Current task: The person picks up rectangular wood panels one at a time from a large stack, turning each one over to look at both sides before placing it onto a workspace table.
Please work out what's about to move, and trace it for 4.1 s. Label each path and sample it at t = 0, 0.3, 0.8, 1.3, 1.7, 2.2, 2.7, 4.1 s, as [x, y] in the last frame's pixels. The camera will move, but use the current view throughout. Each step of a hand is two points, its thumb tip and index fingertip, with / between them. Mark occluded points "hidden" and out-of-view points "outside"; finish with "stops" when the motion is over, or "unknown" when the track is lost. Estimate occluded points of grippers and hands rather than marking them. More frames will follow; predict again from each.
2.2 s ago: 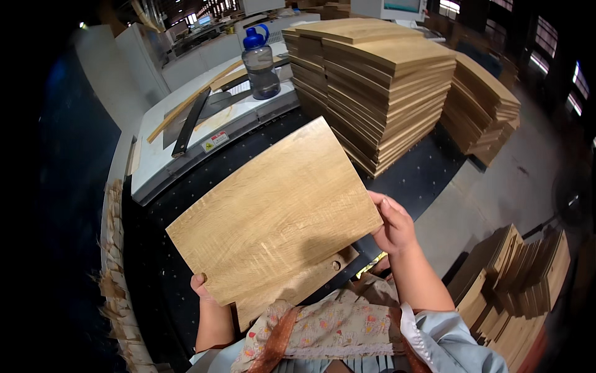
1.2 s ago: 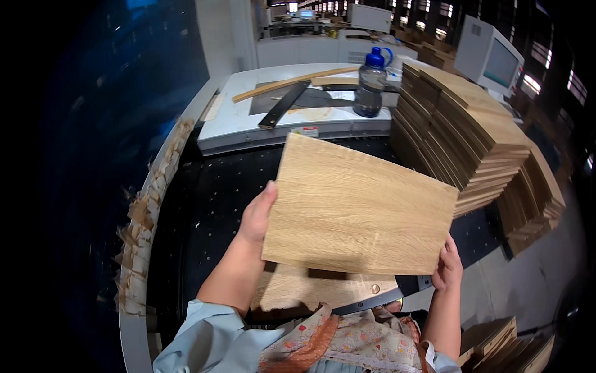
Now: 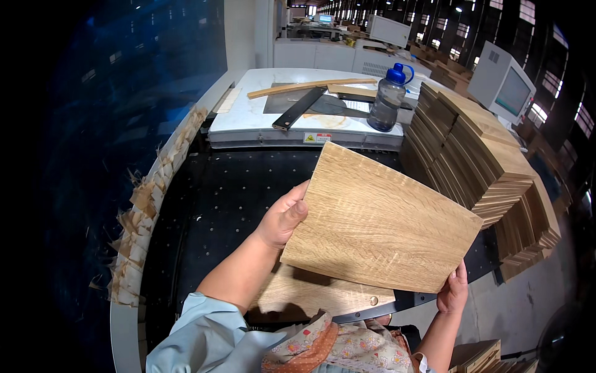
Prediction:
light oak wood panel: [380, 220] [382, 225] [376, 256] [385, 240] [387, 232] [388, 227] [399, 230] [420, 238]
left hand: [302, 204]/[326, 180] [304, 203]/[319, 187] [321, 238]/[325, 211] [310, 192]/[322, 180] [323, 201]/[331, 175] [329, 188]/[340, 165] [343, 174]/[346, 161] [367, 216]/[372, 180]
right hand: [453, 272]/[456, 252] [459, 277]/[461, 255] [471, 269]/[468, 267] [481, 266]/[492, 252] [488, 257]/[479, 238] [487, 256]/[480, 236] [470, 257]/[463, 244] [506, 278]/[507, 257]

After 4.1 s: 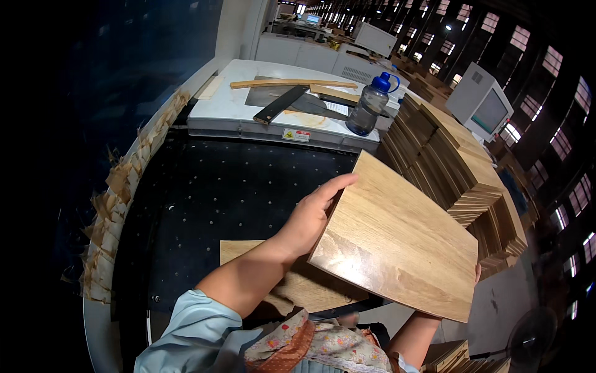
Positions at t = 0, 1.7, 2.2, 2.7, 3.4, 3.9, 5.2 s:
light oak wood panel: [399, 238] [426, 237] [426, 240] [430, 240] [419, 260] [410, 267] [379, 251]
left hand: [353, 214]/[359, 179] [342, 247]/[373, 217] [340, 247]/[373, 220] [336, 250]/[361, 220] [311, 240]/[325, 208] [316, 247]/[313, 215] [301, 264]/[311, 244]

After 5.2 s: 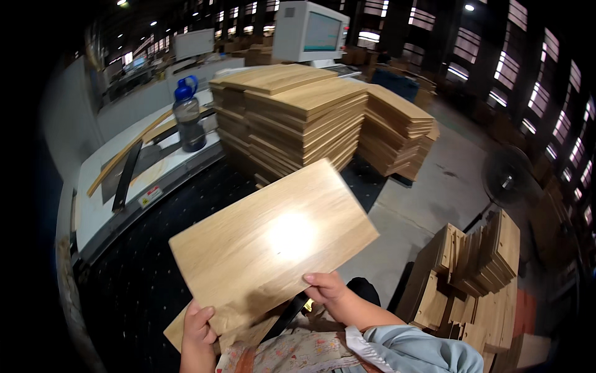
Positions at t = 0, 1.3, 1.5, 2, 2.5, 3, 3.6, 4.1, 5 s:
light oak wood panel: [272, 244] [280, 226] [279, 228] [276, 232] [267, 229] [267, 226] [264, 244] [266, 260] [215, 252]
oak panel with drilled holes: hidden hidden hidden hidden hidden [108, 274] [108, 274] [168, 220] [239, 326]
left hand: [214, 309]/[216, 283] [237, 326]/[231, 299] [239, 324]/[230, 297] [232, 325]/[221, 292] [226, 318]/[216, 287] [228, 315]/[217, 283] [212, 321]/[219, 293] [155, 258]/[151, 252] outside/[224, 371]
right hand: [307, 275]/[300, 255] [295, 282]/[288, 257] [295, 282]/[289, 256] [291, 279]/[285, 257] [276, 282]/[269, 262] [273, 282]/[266, 263] [312, 281]/[303, 258] [316, 287]/[310, 269] [248, 270]/[242, 265]

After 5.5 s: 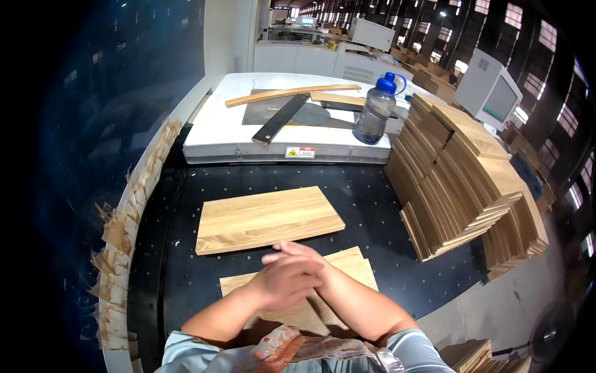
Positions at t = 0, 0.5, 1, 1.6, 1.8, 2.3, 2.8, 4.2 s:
light oak wood panel: [267, 219] [257, 215] [223, 183] [215, 183] [220, 181] [219, 179] [228, 177] hidden
left hand: [307, 291]/[317, 283] [297, 243]/[300, 217] [243, 207]/[240, 192] [263, 200]/[255, 185] [264, 199]/[252, 185] [248, 195]/[244, 178] [244, 192]/[239, 173] [361, 278]/[362, 265]
right hand: [287, 242]/[278, 245] [420, 296]/[426, 287] [409, 309]/[418, 299] [408, 313]/[416, 303] [405, 311]/[413, 302] [399, 307]/[408, 299] [398, 305]/[406, 297] [402, 308]/[405, 303]

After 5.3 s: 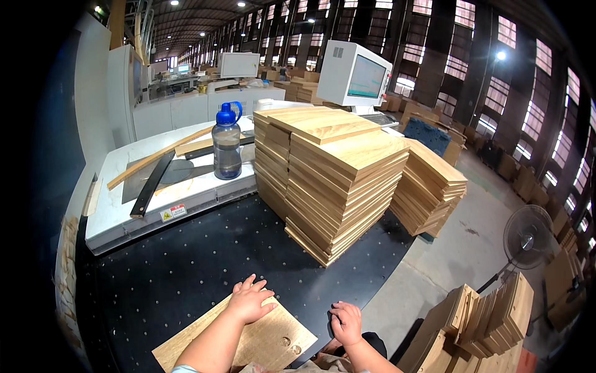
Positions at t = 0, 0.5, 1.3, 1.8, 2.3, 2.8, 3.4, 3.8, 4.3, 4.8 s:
light oak wood panel: [321, 123] [321, 123] [321, 123] [321, 123] [321, 123] [322, 122] [318, 120] [319, 119] [284, 153] [234, 245]
right hand: [334, 316]/[333, 312] [334, 316]/[333, 312] [334, 316]/[333, 311] [357, 262]/[367, 243] [335, 173]/[357, 150] [314, 146]/[327, 137] [307, 144]/[307, 138] [309, 140]/[309, 138] [270, 215]/[261, 195] [309, 285]/[306, 263]

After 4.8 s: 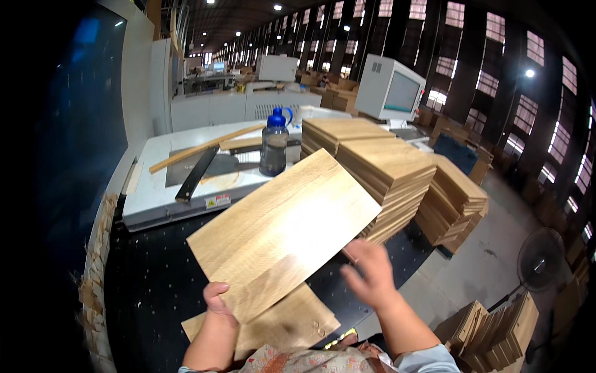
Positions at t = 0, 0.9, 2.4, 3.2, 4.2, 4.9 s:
light oak wood panel: [284, 233] [297, 300] [312, 280] [306, 285] [323, 303] [314, 283]
left hand: [227, 286]/[242, 251] [200, 311]/[204, 295] [196, 286]/[202, 273] [207, 272]/[233, 266] [248, 319]/[257, 300] [253, 300]/[246, 299]
right hand: [345, 270]/[346, 251] [365, 299]/[354, 287] [389, 279]/[381, 269] [399, 276]/[394, 262] [423, 293]/[419, 279] [410, 276]/[402, 269]

